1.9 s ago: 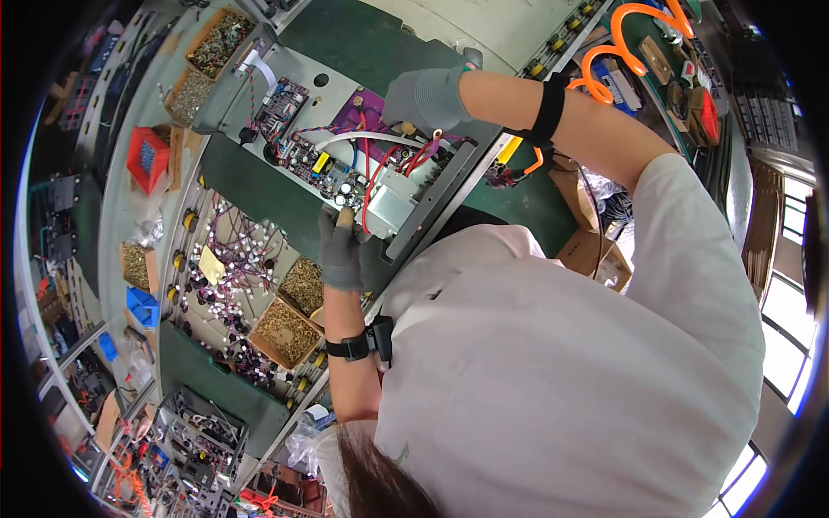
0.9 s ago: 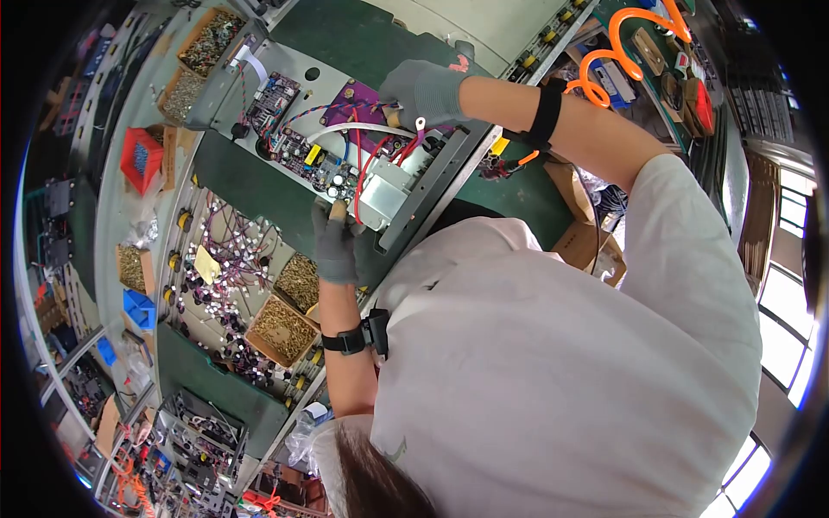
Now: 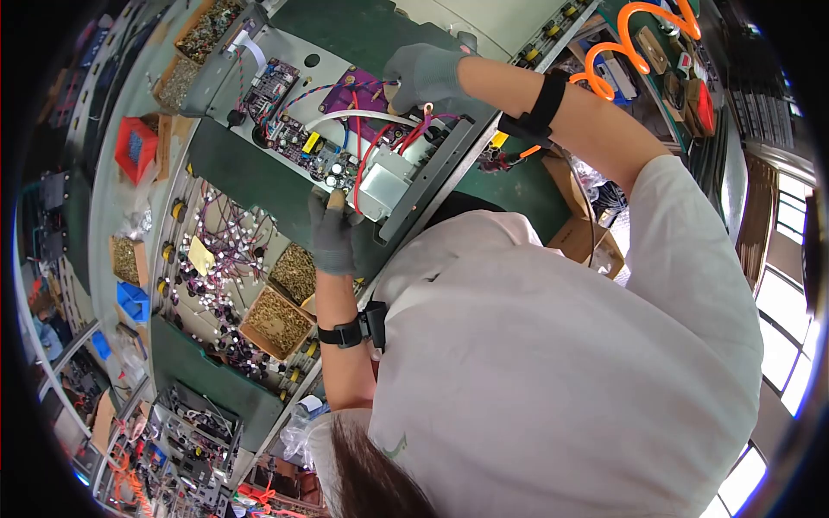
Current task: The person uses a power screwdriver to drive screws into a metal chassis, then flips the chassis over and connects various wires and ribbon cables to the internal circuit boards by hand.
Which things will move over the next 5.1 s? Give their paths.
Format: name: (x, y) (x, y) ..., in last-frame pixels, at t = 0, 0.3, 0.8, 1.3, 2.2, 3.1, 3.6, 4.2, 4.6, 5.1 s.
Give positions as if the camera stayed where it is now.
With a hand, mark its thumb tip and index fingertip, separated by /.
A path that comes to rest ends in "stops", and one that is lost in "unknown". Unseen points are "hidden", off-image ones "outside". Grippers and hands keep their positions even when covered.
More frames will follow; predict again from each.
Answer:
twisted red, blue and black wire with white connector: (334, 87) (336, 89) (330, 93) (354, 83) (308, 113) (317, 109) (354, 54) (380, 73) (374, 91) (369, 109)
left hand: (336, 191)/(329, 179) (338, 191)/(331, 180) (339, 195)/(332, 184) (339, 90)/(333, 69) (314, 97)/(306, 86) (326, 91)/(317, 81) (345, 72)/(348, 43) (372, 87)/(366, 68) (378, 103)/(380, 96) (387, 110)/(374, 109)
right hand: (395, 111)/(396, 92) (401, 105)/(405, 95) (406, 78)/(396, 71) (391, 84)/(388, 72) (407, 107)/(402, 93) (401, 101)/(402, 91) (422, 47)/(410, 55) (400, 70)/(398, 65) (469, 88)/(466, 82) (459, 110)/(448, 102)

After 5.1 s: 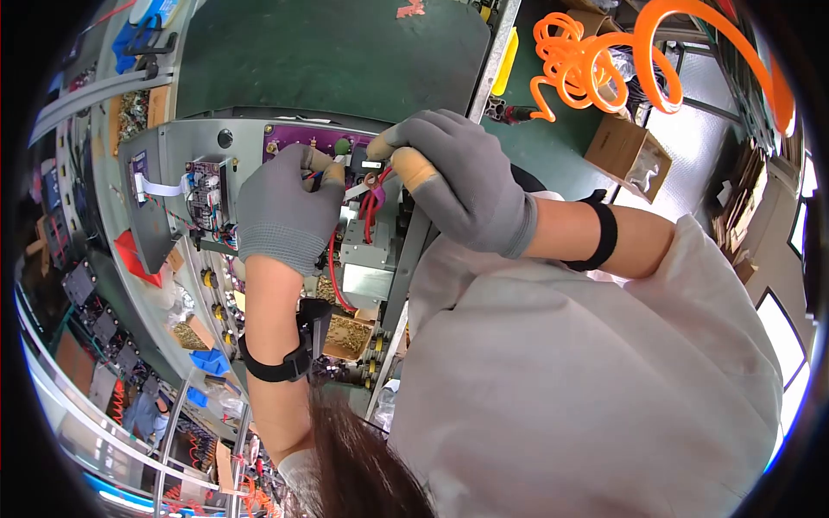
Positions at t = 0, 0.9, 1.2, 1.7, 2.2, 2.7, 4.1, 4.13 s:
left hand: (331, 170)/(317, 171) (324, 170)/(308, 167) (332, 170)/(319, 167) (327, 167)/(317, 164) (338, 167)/(325, 164) (328, 169)/(321, 161) (331, 154)/(326, 155) (331, 153)/(326, 155)
right hand: (414, 164)/(396, 147) (348, 148)/(335, 143) (350, 149)/(344, 139) (395, 114)/(391, 114) (400, 124)/(395, 124) (406, 125)/(395, 124) (401, 177)/(370, 158) (402, 174)/(370, 157)

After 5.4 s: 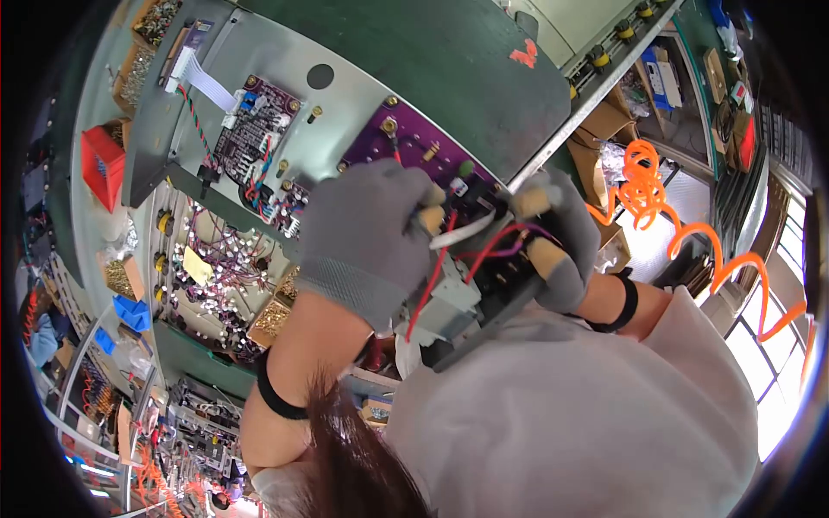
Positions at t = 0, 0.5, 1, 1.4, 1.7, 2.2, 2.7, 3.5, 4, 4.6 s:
short wire with white connectors: hidden hidden hidden hidden (258, 296) (237, 323) (217, 356) (350, 377) (421, 242) (432, 236)
left hand: (425, 212)/(423, 204) (440, 175)/(419, 160) (248, 323)/(243, 315) (295, 320)/(289, 316) (267, 302)/(260, 298) (245, 280)/(236, 275) (227, 361)/(220, 349) (345, 379)/(328, 360) (370, 268)/(358, 245) (387, 262)/(372, 249)
right hand: (541, 247)/(524, 208) (543, 246)/(519, 216) (559, 222)/(535, 166) (570, 203)/(540, 153) (571, 199)/(546, 147) (558, 232)/(532, 188) (525, 324)/(534, 302) (373, 388)/(363, 385) (427, 250)/(445, 230) (436, 239)/(467, 228)

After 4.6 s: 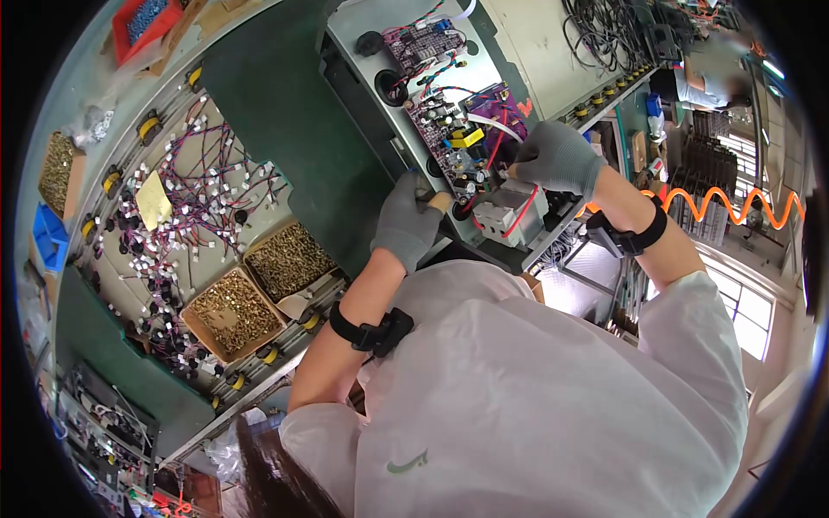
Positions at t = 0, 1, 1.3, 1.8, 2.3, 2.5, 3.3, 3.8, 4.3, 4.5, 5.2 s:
short wire with white connectors: (505, 172) (507, 175) (506, 175) (504, 173) (504, 174) (502, 174) (503, 173) (509, 145) (497, 161) (494, 167) (482, 173)
right hand: (516, 169)/(531, 170) (522, 171)/(528, 167) (529, 168)/(529, 165) (523, 156)/(525, 145) (523, 164)/(515, 160) (518, 158)/(514, 151) (519, 163)/(509, 164) (511, 159)/(504, 147) (512, 172)/(503, 154) (516, 169)/(505, 164) (497, 170)/(509, 161)

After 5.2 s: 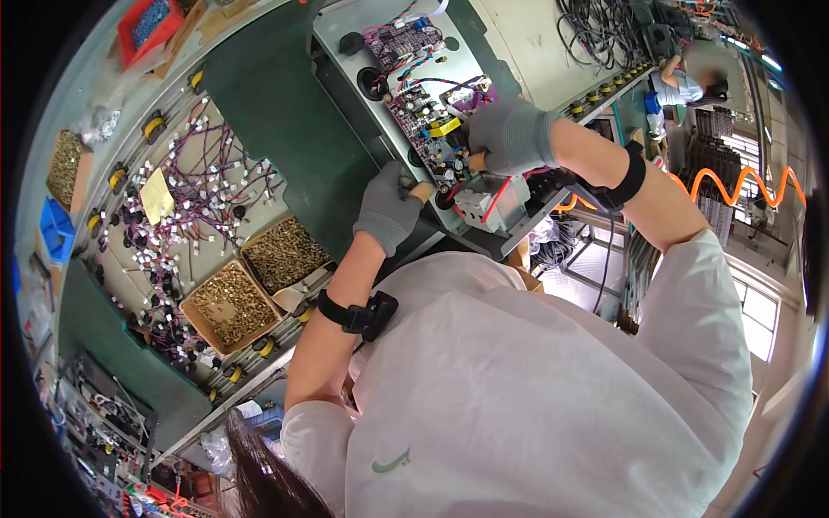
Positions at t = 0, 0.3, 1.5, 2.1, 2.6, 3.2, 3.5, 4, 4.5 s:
grey metal chassis with circuit boards: (434, 117) (434, 117) (434, 117) (434, 117) (445, 107) (388, 156) (328, 198) (402, 149) (528, 69)
green work pallet: (369, 127) (369, 127) (369, 127) (369, 127) (369, 127) (369, 127) (369, 127) (369, 127) (481, 68)
left hand: (426, 191)/(405, 187) (428, 190)/(405, 186) (428, 192)/(407, 186) (431, 187)/(410, 180) (445, 174)/(428, 164) (354, 236)/(355, 215) (286, 296)/(295, 274) (343, 232)/(345, 211) (496, 137)/(490, 139)
right hand: (477, 159)/(492, 151) (489, 163)/(488, 160) (492, 160)/(485, 160) (480, 160)/(481, 153) (550, 167)/(561, 139) (510, 290)/(508, 270) (423, 378)/(389, 376) (525, 258)/(517, 245) (556, 209)/(553, 193)

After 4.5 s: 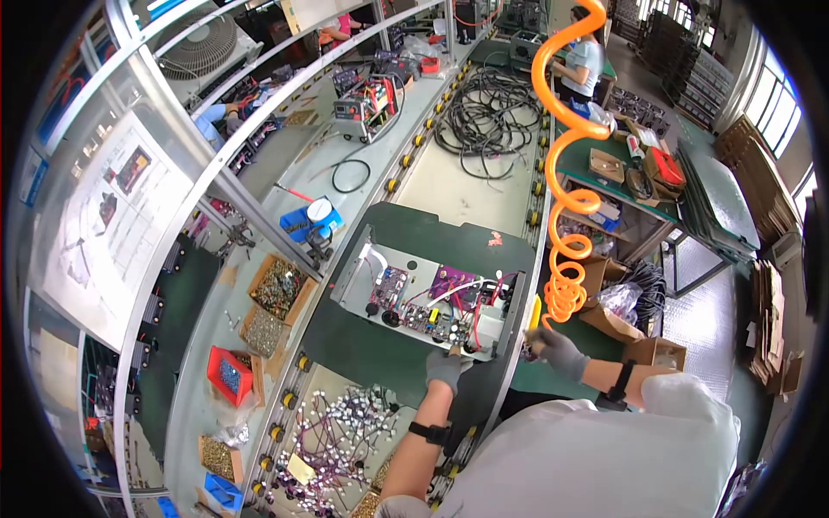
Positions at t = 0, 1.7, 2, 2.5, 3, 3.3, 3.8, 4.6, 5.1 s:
grey metal chassis with circuit boards: (425, 300) hidden hidden hidden hidden (491, 152) stops
green work pallet: (417, 311) (456, 177) stops
green work pallet: outside outside outside outside outside outside outside (343, 494) (378, 429)
grey metal chassis with circuit boards: outside outside outside outside outside outside outside outside (346, 459)
right hand: (533, 351)/(528, 338) (472, 464)/(468, 455) (486, 481)/(481, 475) (455, 486)/(451, 479) (458, 459)/(452, 453) (465, 450)/(462, 441) (525, 440)/(528, 430) (513, 473)/(515, 465) (558, 463)/(557, 459)

